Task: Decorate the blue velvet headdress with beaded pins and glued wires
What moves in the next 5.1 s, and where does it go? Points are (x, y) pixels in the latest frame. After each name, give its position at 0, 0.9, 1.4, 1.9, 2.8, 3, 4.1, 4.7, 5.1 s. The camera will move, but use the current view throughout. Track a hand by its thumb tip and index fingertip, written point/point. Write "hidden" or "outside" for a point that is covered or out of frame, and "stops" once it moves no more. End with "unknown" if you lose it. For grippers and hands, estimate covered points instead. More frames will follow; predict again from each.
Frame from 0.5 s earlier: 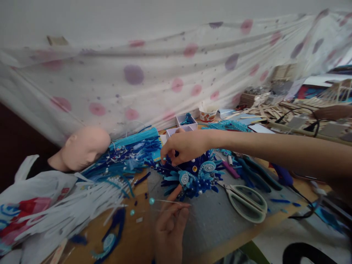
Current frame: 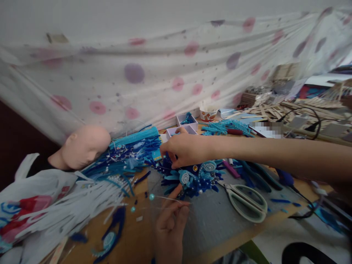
pair of thin wires tipped with turquoise pearl beads: (163, 200) (164, 199) (167, 199) (167, 198) (165, 198) (165, 197) (153, 201) (169, 211) (181, 209)
left hand: (185, 204)/(187, 207) (185, 204)/(187, 207) (185, 205)/(188, 207) (185, 205)/(187, 207) (184, 203)/(186, 205) (184, 203)/(186, 205) (177, 204)/(180, 208) (189, 204)/(187, 202) (195, 210)/(193, 207)
right hand: (173, 166)/(164, 160) (182, 160)/(181, 162) (181, 159)/(183, 159) (182, 163)/(185, 164) (181, 153)/(181, 155) (187, 152)/(183, 151) (167, 128)/(165, 132) (199, 226)/(193, 217) (205, 224)/(203, 239)

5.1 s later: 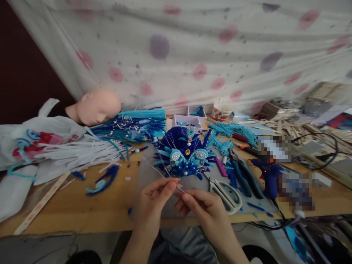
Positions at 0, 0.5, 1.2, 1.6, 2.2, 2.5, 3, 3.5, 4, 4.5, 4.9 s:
pair of thin wires tipped with turquoise pearl beads: (164, 177) (165, 173) (161, 174) (159, 172) (156, 181) (155, 181) (155, 185) (158, 188) (160, 182) (165, 196) (166, 194)
left hand: (175, 180)/(175, 180) (174, 174)/(171, 174) (170, 176)/(167, 176) (167, 175)/(166, 175) (149, 164)/(146, 161) (148, 164)/(145, 160) (143, 163)/(137, 158) (144, 171)/(136, 167) (145, 165)/(139, 164) (154, 173)/(149, 170) (165, 179)/(162, 176)
right hand: (180, 193)/(175, 204) (178, 196)/(174, 216) (181, 197)/(188, 218) (179, 195)/(184, 216) (176, 200)/(183, 224) (176, 203)/(185, 223) (179, 205)/(178, 226) (182, 206)/(188, 230) (187, 196)/(192, 220) (192, 190)/(181, 202) (166, 190)/(168, 208)

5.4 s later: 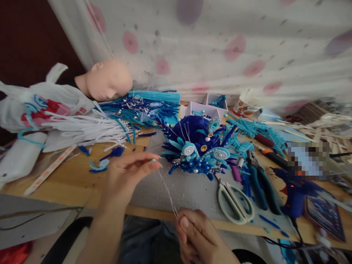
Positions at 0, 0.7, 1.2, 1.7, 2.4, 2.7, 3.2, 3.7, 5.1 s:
pair of thin wires tipped with turquoise pearl beads: (167, 191) (170, 191) (170, 189) (181, 197) (172, 191) (164, 186) (160, 177) (155, 177) (178, 183)
left hand: (162, 163)/(155, 159) (155, 165)/(150, 161) (164, 172)/(160, 168) (184, 190)/(181, 167) (169, 172)/(176, 180) (157, 161)/(160, 166) (174, 184)/(173, 182) (179, 180)/(173, 181) (187, 191)/(191, 189)
right hand: (179, 214)/(183, 242) (193, 214)/(198, 241) (202, 209)/(195, 198) (174, 198)/(166, 224) (171, 199)/(162, 224) (171, 201)/(160, 227) (168, 195)/(153, 218) (185, 193)/(181, 193) (186, 200)/(188, 170)

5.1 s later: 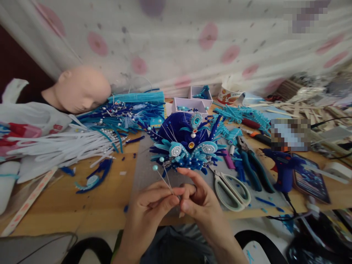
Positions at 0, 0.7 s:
left hand: (180, 193)/(184, 190) (174, 187)/(173, 204)
right hand: (178, 205)/(179, 171) (180, 192)/(175, 223)

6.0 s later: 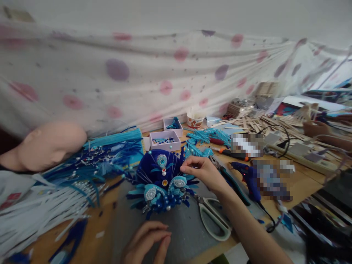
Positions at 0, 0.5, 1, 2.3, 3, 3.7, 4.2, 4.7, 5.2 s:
pair of thin wires tipped with turquoise pearl beads: (183, 156) (184, 156) (209, 164) (133, 231) (125, 243) outside outside (125, 259) outside
right hand: (177, 168)/(182, 171) (177, 168)/(183, 172) (211, 172)/(220, 185) (164, 243)/(163, 257) (163, 243)/(161, 257) (165, 254)/(151, 257) (162, 246)/(150, 252) (152, 250)/(149, 233) (158, 238)/(159, 248)

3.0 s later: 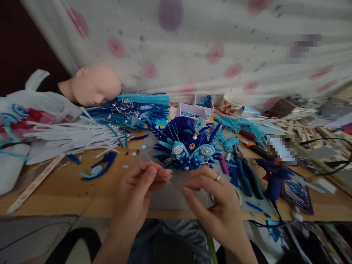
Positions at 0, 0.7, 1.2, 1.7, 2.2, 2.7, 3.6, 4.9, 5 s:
pair of thin wires tipped with turquoise pearl beads: (158, 173) (139, 187) (146, 195) (152, 185) (156, 199) (162, 188) (157, 184) (155, 177) (154, 176)
left hand: (162, 166)/(160, 169) (160, 177)/(159, 175) (165, 181)/(169, 182) (169, 179)/(168, 182) (168, 188)/(176, 184) (174, 185)/(179, 188) (159, 177)/(163, 181) (170, 181)/(176, 185) (169, 181)/(173, 184)
right hand: (185, 188)/(184, 195) (183, 196)/(176, 191) (181, 191)/(174, 189) (175, 188)/(175, 177) (178, 184)/(179, 190) (184, 197)/(181, 201) (172, 201)/(176, 208) (168, 189)/(167, 203) (168, 191)/(166, 199)

